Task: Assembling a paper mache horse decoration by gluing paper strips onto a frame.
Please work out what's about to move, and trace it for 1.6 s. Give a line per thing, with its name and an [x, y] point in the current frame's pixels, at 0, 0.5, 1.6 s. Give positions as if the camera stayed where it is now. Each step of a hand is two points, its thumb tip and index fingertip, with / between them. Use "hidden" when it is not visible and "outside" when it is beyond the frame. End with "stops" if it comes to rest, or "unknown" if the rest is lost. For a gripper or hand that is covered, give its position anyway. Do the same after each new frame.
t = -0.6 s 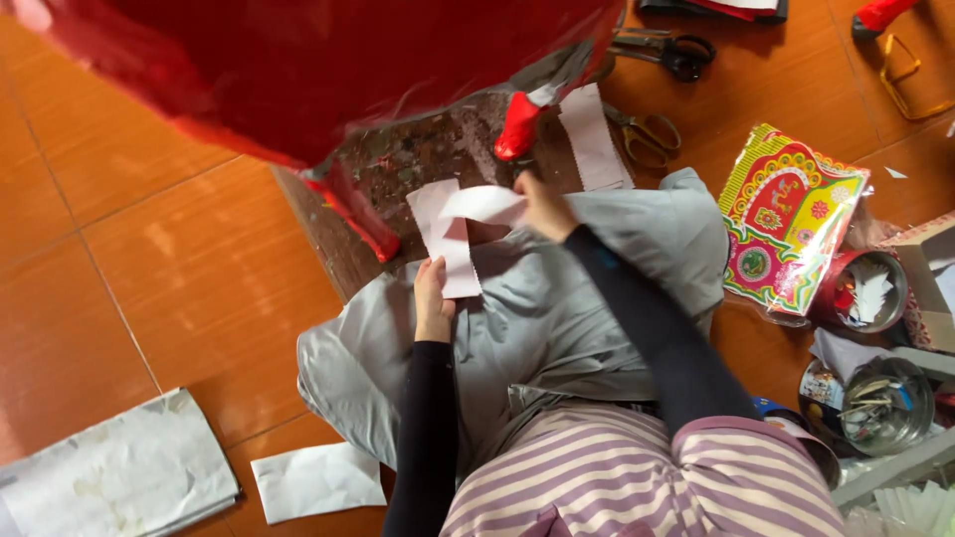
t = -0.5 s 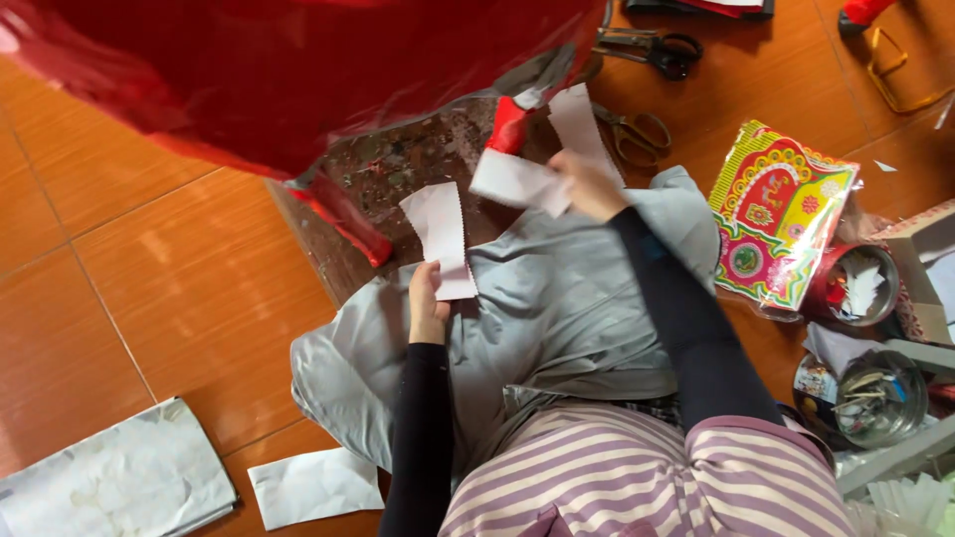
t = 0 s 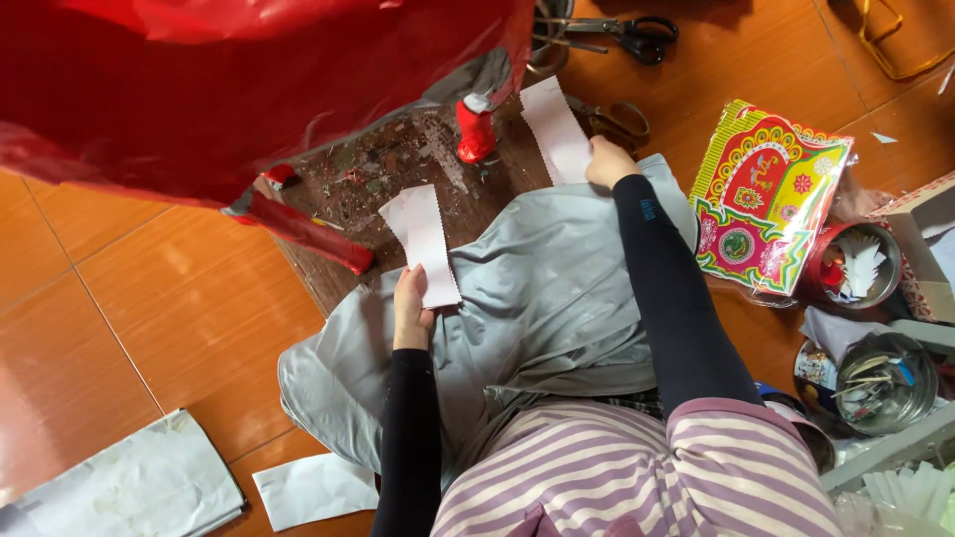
single white paper strip: [558, 134] [546, 117] [747, 94]
small stack of white paper strips: [554, 128] [561, 112] [807, 95]
right hand: [593, 163]/[591, 143] [559, 151]/[583, 121] [747, 134]/[759, 127]

